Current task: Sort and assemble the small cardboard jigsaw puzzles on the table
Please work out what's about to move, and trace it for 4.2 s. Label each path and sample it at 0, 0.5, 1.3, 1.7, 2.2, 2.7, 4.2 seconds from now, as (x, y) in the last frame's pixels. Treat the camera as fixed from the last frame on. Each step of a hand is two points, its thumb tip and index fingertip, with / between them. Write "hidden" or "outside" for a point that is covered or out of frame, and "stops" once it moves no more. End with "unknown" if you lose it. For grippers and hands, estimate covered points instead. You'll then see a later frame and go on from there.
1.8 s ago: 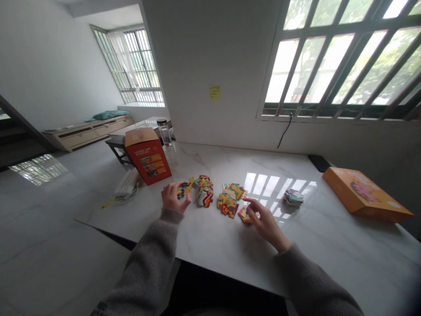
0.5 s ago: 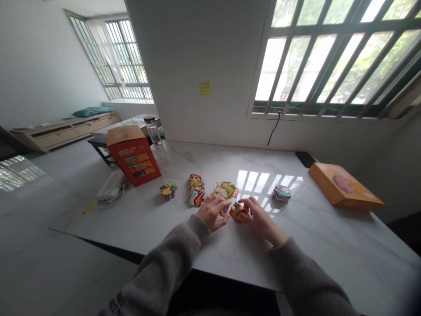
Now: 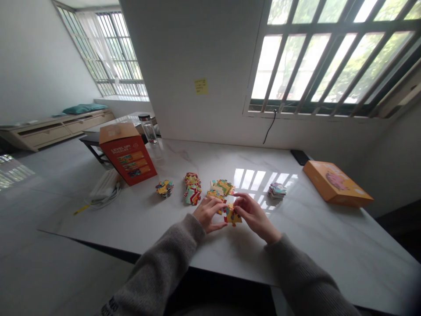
yellow and red patterned puzzle piece: (232, 215) (163, 189) stops
orange and yellow puzzle piece: hidden (235, 209) (235, 209) (236, 208) (229, 209) (230, 213) (281, 187)
left hand: (228, 225)/(228, 207) (167, 191)/(164, 182) (180, 196)/(182, 191) (223, 213)/(225, 207) (227, 218)/(224, 202) (227, 223)/(225, 207) (221, 213)/(226, 207)
right hand: (236, 205)/(234, 196) (240, 202)/(238, 193) (240, 207)/(242, 202) (236, 211)/(240, 204) (236, 205)/(237, 205) (232, 223)/(229, 213) (234, 219)/(232, 196)

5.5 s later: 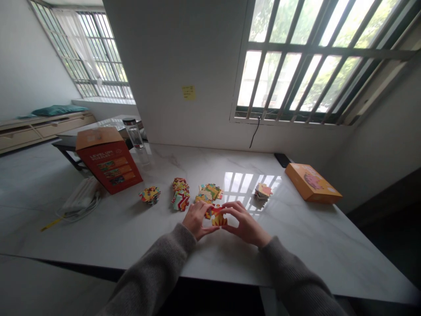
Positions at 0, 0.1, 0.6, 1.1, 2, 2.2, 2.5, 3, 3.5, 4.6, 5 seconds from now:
yellow puzzle piece with red stripe: (219, 218) (223, 211) (265, 188) (263, 188) (263, 188) (263, 188) (263, 188) hidden hidden hidden hidden
red, orange and gray puzzle piece: hidden hidden (206, 210) (206, 210) (205, 209) (205, 209) (212, 213) (258, 187) (262, 189) stops
puzzle piece with red arc: hidden hidden hidden hidden hidden hidden hidden (205, 210) (204, 210) (204, 205) (195, 202)
left hand: (219, 227)/(214, 207) (217, 223)/(212, 200) (210, 216)/(212, 203) (192, 210)/(194, 202) (209, 216)/(203, 202) (208, 217)/(204, 202) (206, 222)/(208, 205) (205, 216)/(206, 202) (202, 213)/(205, 204) (207, 214)/(200, 200) (195, 208)/(191, 197)
right hand: (223, 227)/(219, 215) (229, 217)/(226, 206) (266, 193)/(266, 188) (249, 200)/(243, 195) (216, 207)/(218, 215) (218, 207)/(219, 215) (218, 220)/(214, 209) (259, 193)/(256, 186) (268, 193)/(265, 188) (216, 202)/(220, 206) (217, 204)/(216, 205)

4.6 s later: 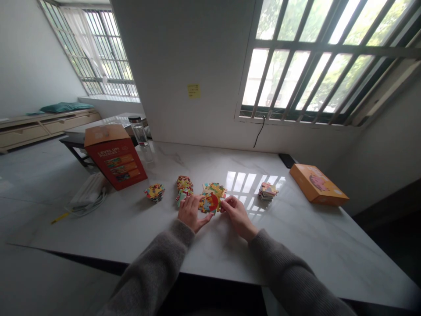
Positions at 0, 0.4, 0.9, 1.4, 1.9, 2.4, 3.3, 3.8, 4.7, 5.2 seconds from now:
puzzle piece with red arc: (209, 204) (199, 200) (148, 191) (154, 190) (154, 190) hidden hidden hidden hidden hidden
light blue and yellow puzzle piece: hidden (209, 207) (209, 207) (209, 205) (210, 208) (150, 190) (154, 190) stops
blue puzzle piece with yellow edge: hidden hidden hidden hidden hidden (206, 204) (212, 203) (212, 208) (224, 199) (226, 200)
left hand: (211, 212)/(204, 198) (199, 206)/(195, 195) (150, 196)/(143, 188) (176, 201)/(178, 193) (205, 219)/(206, 202) (151, 193)/(143, 188) (205, 213)/(206, 197) (207, 217)/(206, 200) (203, 215)/(202, 200) (203, 215)/(200, 201)
right hand: (221, 200)/(224, 205) (221, 202)/(220, 204) (222, 205)/(219, 202) (213, 210)/(215, 202) (216, 204)/(217, 209) (218, 205)/(216, 198) (217, 199)/(218, 199) (215, 202)/(216, 204) (229, 194)/(228, 193) (232, 192)/(229, 188)

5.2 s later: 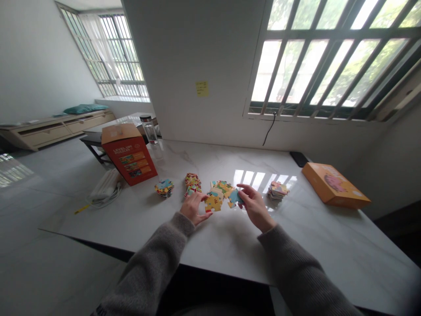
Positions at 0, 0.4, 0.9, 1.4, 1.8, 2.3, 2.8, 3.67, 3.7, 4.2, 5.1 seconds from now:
blue puzzle piece with yellow edge: (234, 197) (225, 201) (220, 205) (200, 193) (160, 180) (163, 184) (168, 183) (165, 184) stops
mostly yellow puzzle piece: (213, 203) (214, 204) (214, 207) (194, 197) (153, 186) hidden hidden hidden hidden hidden hidden
beige and teal striped puzzle piece: hidden hidden hidden (215, 198) (215, 198) (215, 198) (215, 198) (215, 196) (216, 197) (219, 194) (269, 185)
left hand: (210, 212)/(208, 198) (214, 213)/(210, 199) (214, 215)/(214, 196) (198, 203)/(191, 190) (160, 187)/(148, 182) (167, 191)/(156, 174) (167, 194)/(174, 179) (199, 193)/(202, 183) (203, 196)/(206, 186) (214, 196)/(213, 190) (216, 201)/(216, 199)
right hand: (240, 190)/(237, 185) (228, 197)/(226, 191) (220, 203)/(221, 198) (230, 196)/(227, 192) (230, 196)/(228, 190) (229, 197)/(227, 191) (230, 197)/(227, 191) (218, 201)/(221, 195) (219, 199)/(222, 196) (225, 197)/(228, 203) (267, 191)/(266, 183)

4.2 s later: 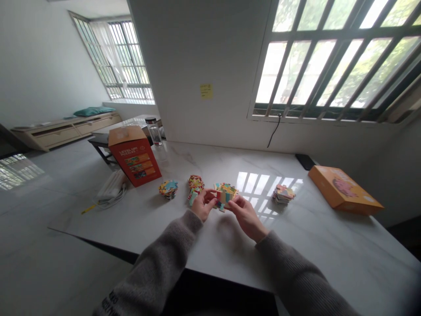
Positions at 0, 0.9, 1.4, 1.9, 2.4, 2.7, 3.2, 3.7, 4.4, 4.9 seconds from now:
beige and teal striped puzzle piece: (223, 197) (274, 188) (285, 191) (286, 191) (286, 191) (286, 191) (286, 191) hidden hidden hidden
green and teal puzzle piece: hidden (223, 204) (223, 204) (220, 202) (226, 198) (224, 200) (226, 206) (287, 188) stops
left hand: (218, 199)/(217, 193) (219, 204)/(220, 202) (219, 203)/(220, 202) (212, 202)/(215, 200) (222, 211)/(217, 194) (223, 210)/(218, 192) (225, 217)/(222, 201) (221, 208)/(222, 193) (211, 201)/(213, 197) (211, 200)/(214, 197)
right hand: (229, 201)/(232, 206) (272, 195)/(271, 187) (292, 195)/(288, 191) (226, 209)/(228, 197) (233, 199)/(237, 206) (228, 204)/(233, 211) (230, 217)/(228, 209) (289, 195)/(290, 189) (232, 205)/(227, 195) (222, 203)/(224, 194)

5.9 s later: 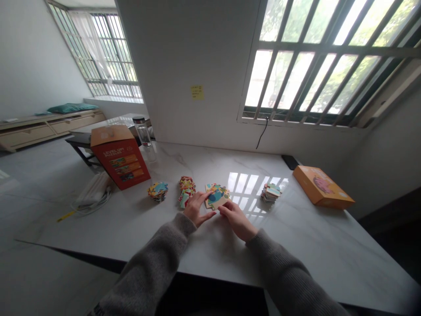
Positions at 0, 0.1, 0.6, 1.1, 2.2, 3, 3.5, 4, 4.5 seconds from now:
blue and beige puzzle piece: (216, 199) (216, 199) (217, 207) (271, 185) (272, 188) hidden hidden hidden hidden
dark multicolored puzzle piece: hidden hidden hidden (225, 200) (223, 201) (274, 185) (273, 191) stops
green puzzle piece with cream edge: hidden hidden hidden (212, 200) (212, 201) (214, 201) (214, 201) (216, 201) (226, 211)
left hand: (215, 210)/(212, 192) (215, 211)/(212, 193) (212, 215)/(215, 199) (210, 208)/(213, 196) (210, 208)/(212, 197) (210, 208)/(213, 200) (209, 207)/(212, 200) (214, 209)/(212, 200) (224, 223)/(221, 203)
right hand: (217, 206)/(217, 207) (216, 207)/(215, 208) (223, 216)/(220, 204) (275, 193)/(274, 187) (226, 210)/(221, 197) (276, 192)/(273, 186) (272, 192)/(269, 189) (232, 207)/(228, 198) (233, 204)/(228, 203)

